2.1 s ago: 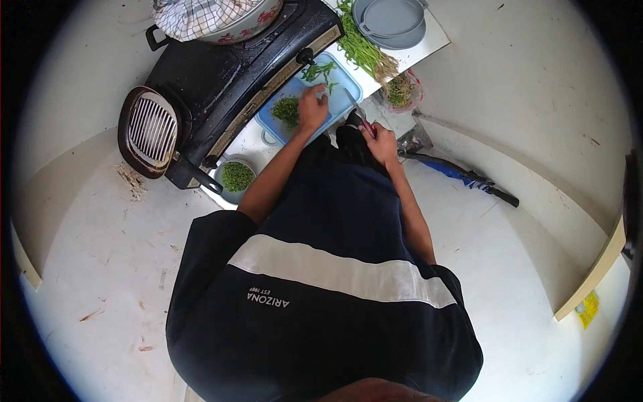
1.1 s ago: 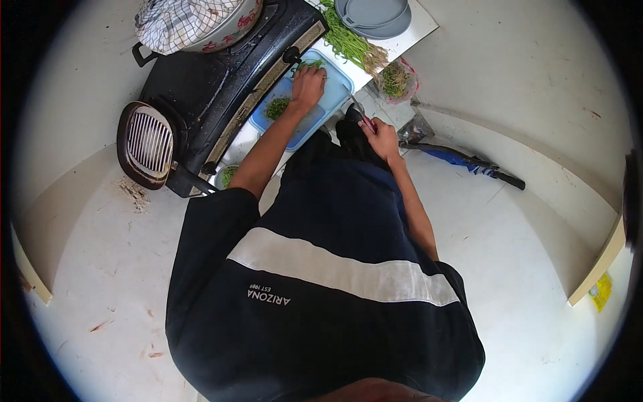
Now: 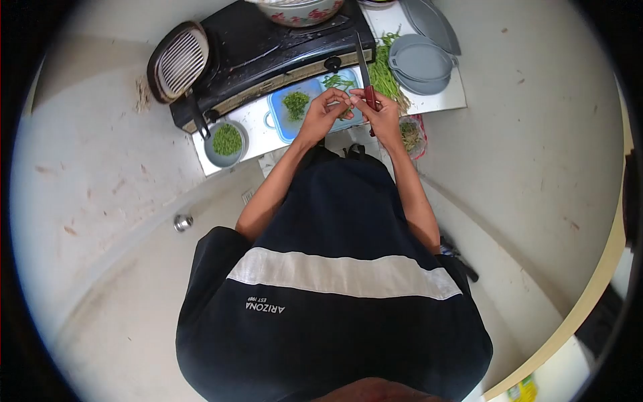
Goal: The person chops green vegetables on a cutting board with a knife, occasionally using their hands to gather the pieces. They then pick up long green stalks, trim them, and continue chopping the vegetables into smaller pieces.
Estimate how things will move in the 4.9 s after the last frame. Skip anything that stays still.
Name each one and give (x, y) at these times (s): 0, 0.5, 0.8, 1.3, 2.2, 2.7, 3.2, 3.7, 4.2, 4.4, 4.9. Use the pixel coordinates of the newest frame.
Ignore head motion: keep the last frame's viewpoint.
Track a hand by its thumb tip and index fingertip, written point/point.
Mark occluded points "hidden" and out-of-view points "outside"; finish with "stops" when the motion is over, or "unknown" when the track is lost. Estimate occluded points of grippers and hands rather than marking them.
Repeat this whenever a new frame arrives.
red-handled knife: (365, 74) (327, 95) (304, 99) (293, 102) (303, 134) (299, 131) stops
small bunch of green stalks: (345, 107) (320, 131) (301, 121) (294, 126) (287, 125) stops
left hand: (348, 104)/(350, 101) (309, 129)/(318, 127) (293, 124)/(299, 115) (293, 127)/(295, 125) (285, 134)/(287, 127) stops
right hand: (353, 99)/(353, 95) (324, 120)/(326, 120) (310, 125)/(315, 122) (296, 123)/(301, 121) (307, 144)/(321, 144) (303, 140)/(316, 139) stops

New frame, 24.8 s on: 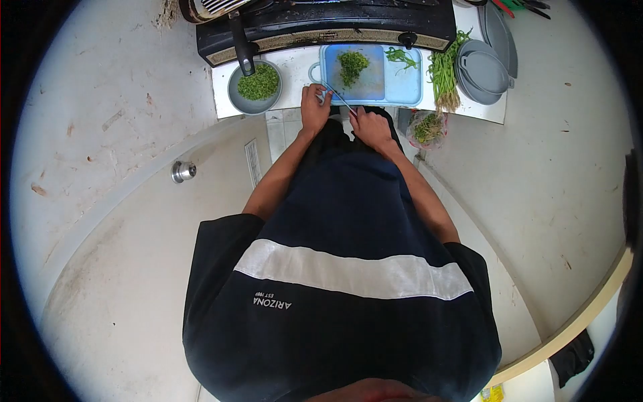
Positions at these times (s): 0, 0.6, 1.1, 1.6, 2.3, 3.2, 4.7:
left hand: (331, 92)/(324, 89) (332, 96)/(330, 93) (332, 94)/(324, 93) (332, 94)/(323, 96) (334, 92)/(324, 97) (333, 93)/(324, 99) (322, 81)/(318, 82)

